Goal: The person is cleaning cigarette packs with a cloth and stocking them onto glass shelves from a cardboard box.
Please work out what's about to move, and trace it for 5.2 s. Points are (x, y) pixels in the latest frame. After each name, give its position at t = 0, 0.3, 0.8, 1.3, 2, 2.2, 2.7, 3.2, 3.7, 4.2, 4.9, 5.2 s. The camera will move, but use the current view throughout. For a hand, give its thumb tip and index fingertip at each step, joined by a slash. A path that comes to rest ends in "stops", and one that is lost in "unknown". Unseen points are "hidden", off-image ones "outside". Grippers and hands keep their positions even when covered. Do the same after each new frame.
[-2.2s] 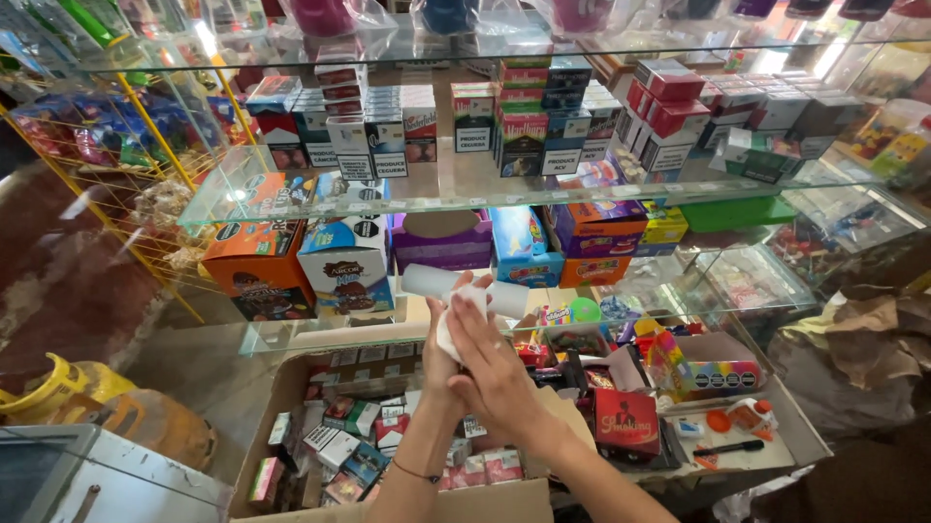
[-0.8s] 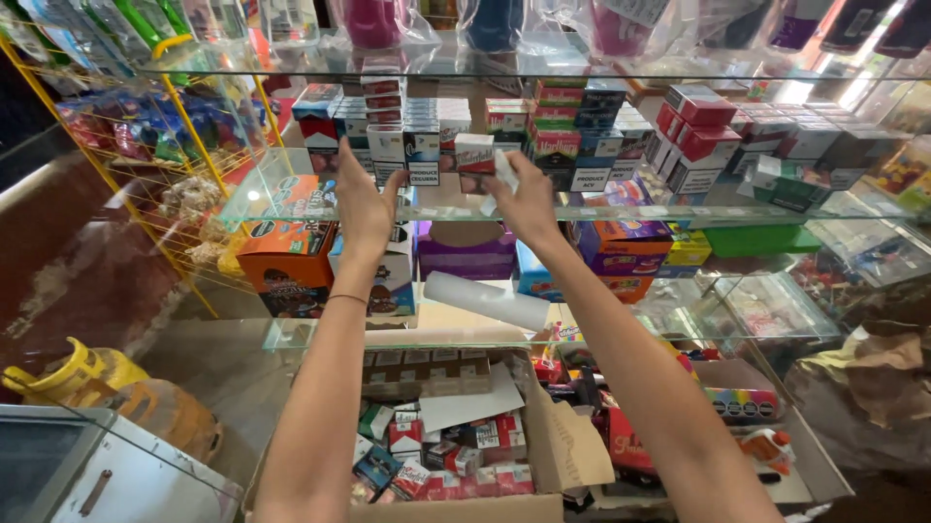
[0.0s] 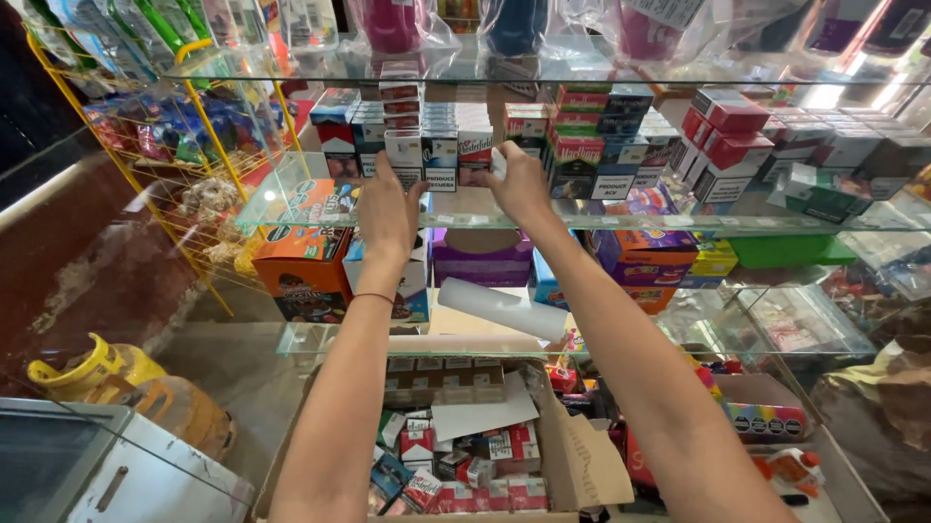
white cloth: (498, 163) (492, 166) (490, 167) (499, 170) (495, 175) (501, 196) (535, 288) (517, 365) (514, 354) (509, 324) (537, 371) (543, 408)
green and white Pier pack: (390, 429) (390, 429) (390, 429) (390, 429) (394, 407) (438, 372) (527, 336) (511, 324) (510, 325) (509, 329) (507, 335) (530, 352)
left hand: (425, 186)/(380, 157) (424, 184)/(378, 158) (423, 185)/(380, 158) (411, 250)/(397, 229) (389, 422)/(380, 413) (440, 394)/(437, 367) (515, 315)/(535, 308) (497, 321)/(510, 297) (498, 335)/(534, 316) (491, 331)/(525, 313) (496, 342)/(511, 311) (545, 363)/(531, 330)
right hand: (470, 179)/(488, 161) (475, 179)/(490, 167) (479, 175)/(490, 170) (485, 153)/(499, 166) (485, 153)/(499, 170) (521, 172)/(495, 192) (549, 302)/(524, 294) (548, 403)/(509, 370) (522, 398)/(510, 359) (485, 377)/(500, 324) (522, 374)/(533, 346) (533, 377)/(524, 361)

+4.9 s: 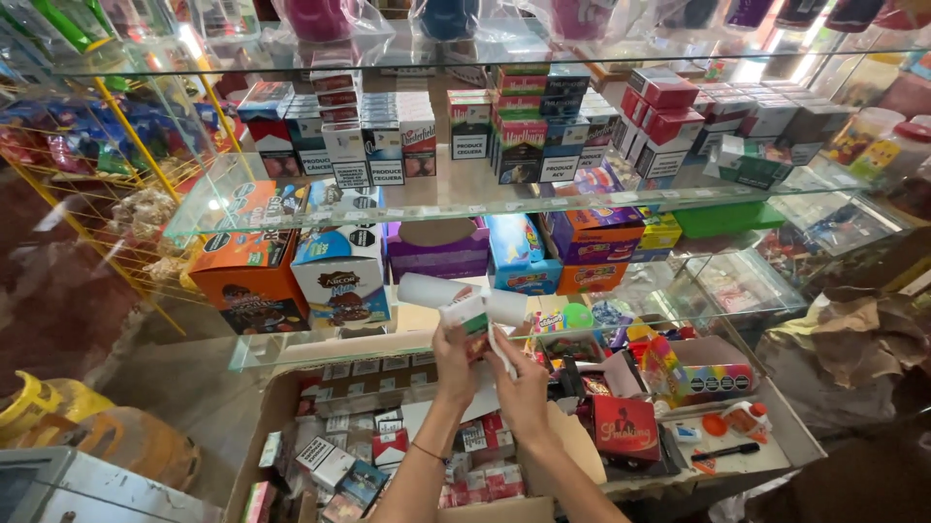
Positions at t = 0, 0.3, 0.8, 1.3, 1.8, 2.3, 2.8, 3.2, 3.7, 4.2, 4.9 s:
white cloth: (499, 350) (507, 385) (539, 333) (511, 316) (526, 320) (526, 368) (541, 392) (626, 340) hidden hidden (489, 415)
green and white Pier pack: (465, 317) (490, 332) (479, 317) (499, 342) (512, 346) (490, 343) (491, 338) (616, 274) (781, 142) (776, 135) (764, 147)
left hand: (455, 324)/(468, 293) (506, 341)/(490, 310) (500, 327)/(480, 299) (519, 342)/(503, 320) (531, 352)/(513, 338) (480, 346)/(477, 316) (478, 338)/(475, 317) (494, 350)/(488, 323) (514, 350)/(507, 318) (515, 351)/(510, 321) (332, 449)/(322, 431)
right hand: (485, 354)/(494, 326) (496, 357)/(486, 342) (545, 349)/(545, 316) (527, 341)/(504, 308) (542, 329)/(515, 310) (531, 355)/(519, 343) (537, 351)/(522, 346) (612, 306)/(620, 290) (791, 161)/(799, 129) (805, 167)/(802, 116) (483, 391)/(471, 389)

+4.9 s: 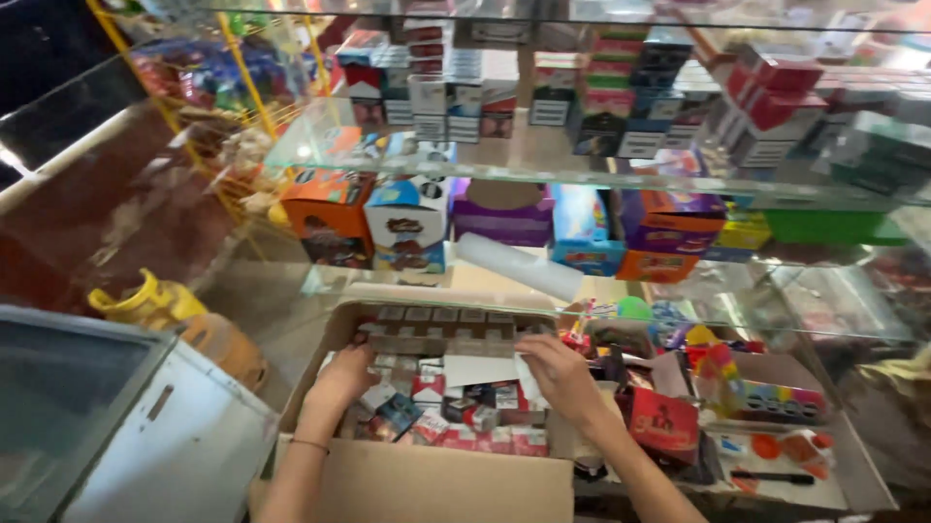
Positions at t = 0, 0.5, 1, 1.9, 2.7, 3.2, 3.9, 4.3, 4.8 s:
white cloth: (527, 376) (503, 398) (514, 370) (539, 352) (565, 314) (562, 308) (552, 307) (520, 317) (544, 333)
white and red pack with warning label: (377, 394) (401, 392) (488, 318) (550, 316) (533, 292) (533, 293) (526, 286) (516, 283) (511, 293)
left hand: (379, 380)/(372, 363) (403, 425)/(405, 377) (482, 293)/(485, 280) (533, 302)/(533, 301) (513, 297)/(557, 286) (516, 295)/(555, 294) (528, 298)/(519, 287) (509, 284)/(519, 265) (500, 284)/(524, 279)
right hand: (525, 354)/(513, 349) (494, 374)/(480, 372) (516, 354)/(509, 337) (530, 332)/(540, 310) (543, 346)/(536, 308) (522, 343)/(533, 304) (540, 333)/(536, 296) (532, 349)/(521, 303) (550, 350)/(545, 316)

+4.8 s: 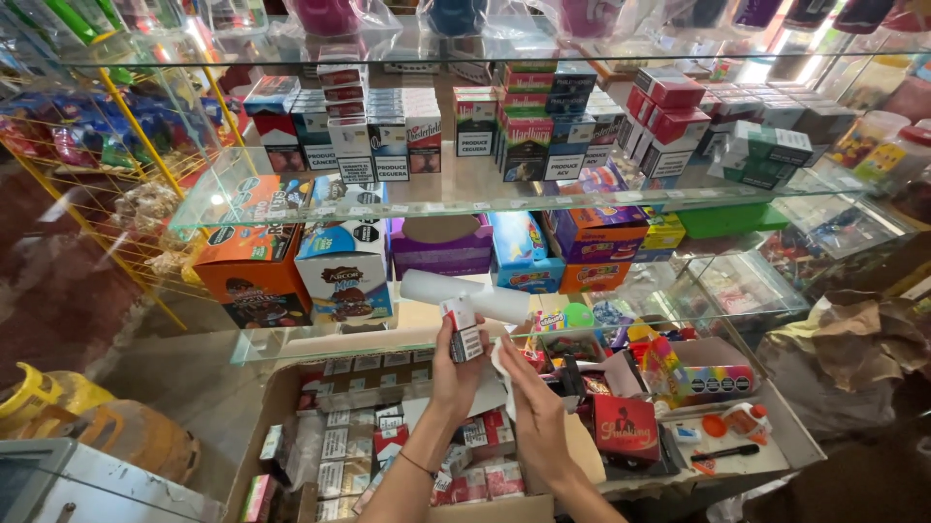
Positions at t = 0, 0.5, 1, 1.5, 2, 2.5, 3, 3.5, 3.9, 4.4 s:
white cloth: (502, 366) (491, 304) (514, 381) (552, 374) (696, 288) (823, 212) (833, 205) hidden hidden hidden
white and red pack with warning label: (463, 330) (478, 334) (508, 343) (527, 351) (858, 191) (824, 164) (824, 160) (804, 146) (806, 146) (800, 134)
left hand: (449, 320)/(472, 311) (471, 333)/(485, 309) (511, 358)/(501, 322) (523, 366)/(510, 338) (543, 373)/(528, 331) (796, 262)/(779, 200) (811, 216)/(759, 156) (802, 218)/(741, 162) (807, 219)/(746, 163) (806, 221)/(750, 164)
right hand: (511, 382)/(500, 348) (494, 321)/(499, 280) (506, 360)/(501, 338) (519, 364)/(519, 351) (910, 176)/(898, 175) (861, 149)/(821, 163) (861, 139)/(809, 172) (795, 155)/(805, 149) (798, 158)/(807, 148) (778, 172)/(829, 99)

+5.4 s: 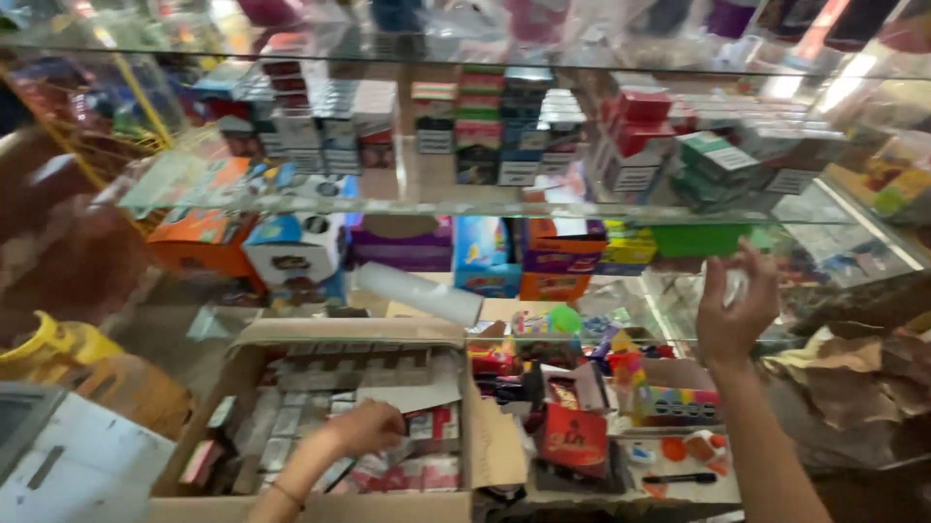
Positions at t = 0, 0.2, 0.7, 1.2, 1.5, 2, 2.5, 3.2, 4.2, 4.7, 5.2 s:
white cloth: (732, 286) (662, 344) (578, 382) (493, 401) (460, 405) (432, 393) hidden hidden hidden (417, 374) (436, 374)
plastic-wrapped bundle of red packs: (419, 474) (419, 474) (419, 474) (379, 472) (373, 472) (373, 427) (351, 426) (360, 399) (342, 409) (354, 413) (358, 412)
left hand: (398, 439)/(400, 439) (409, 486)/(443, 468) (397, 509)/(409, 482) (420, 476)/(430, 428) (394, 471)/(407, 455) (376, 414)/(390, 378) (366, 375)/(366, 349) (347, 378)/(353, 346) (327, 344)/(334, 351) (343, 388)/(344, 381) (283, 362)/(312, 366)
right hand: (717, 256)/(742, 243) (648, 316)/(661, 305) (575, 357)/(579, 348) (481, 384)/(481, 375) (440, 396)/(435, 387) (436, 374)/(419, 371) (378, 377)/(381, 381) (382, 343)/(381, 348) (360, 378)/(358, 372) (414, 337)/(410, 342) (433, 338)/(430, 341)

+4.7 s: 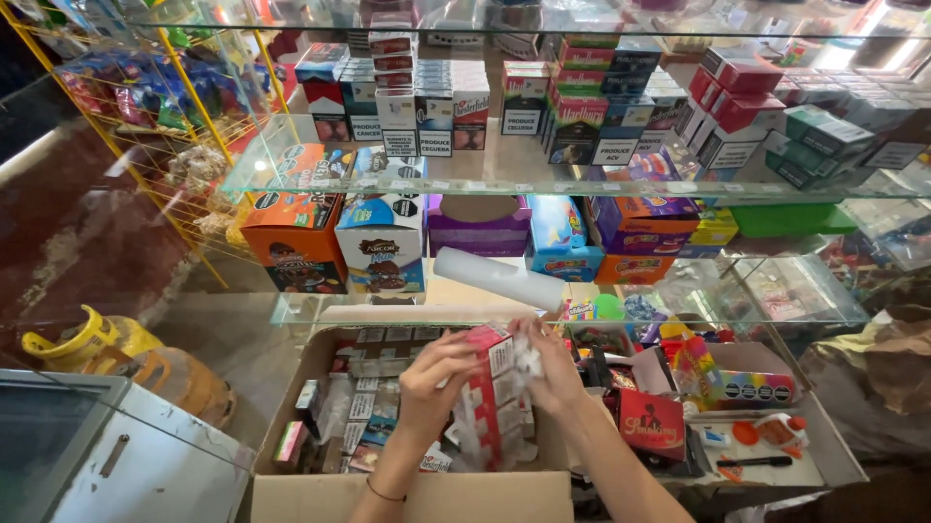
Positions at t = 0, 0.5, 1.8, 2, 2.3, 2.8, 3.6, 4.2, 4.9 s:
white cloth: (529, 362) (539, 364) (538, 364) (553, 364) (536, 366) (553, 331) (495, 320) (503, 347) (487, 374)
plastic-wrapped bundle of red packs: (487, 395) (485, 395) (468, 416) (477, 422) stops
red and white cigarette pack: hidden hidden (461, 393) (472, 381) (508, 354) (487, 318) (484, 322) (482, 324) (482, 311)
left hand: (480, 370)/(480, 363) (416, 343)/(436, 349) (457, 394)/(453, 373) (466, 365)/(446, 337) (519, 326)/(495, 289) (474, 296)/(482, 283) (474, 295)/(516, 290) (459, 297)/(497, 286) (461, 293)/(489, 283)
right hand: (524, 325)/(522, 330) (534, 328)/(532, 331) (519, 357)/(512, 353) (538, 365)/(538, 338) (507, 365)/(516, 323) (547, 335)/(562, 301) (496, 340)/(496, 293) (536, 365)/(501, 312) (525, 380)/(483, 344)

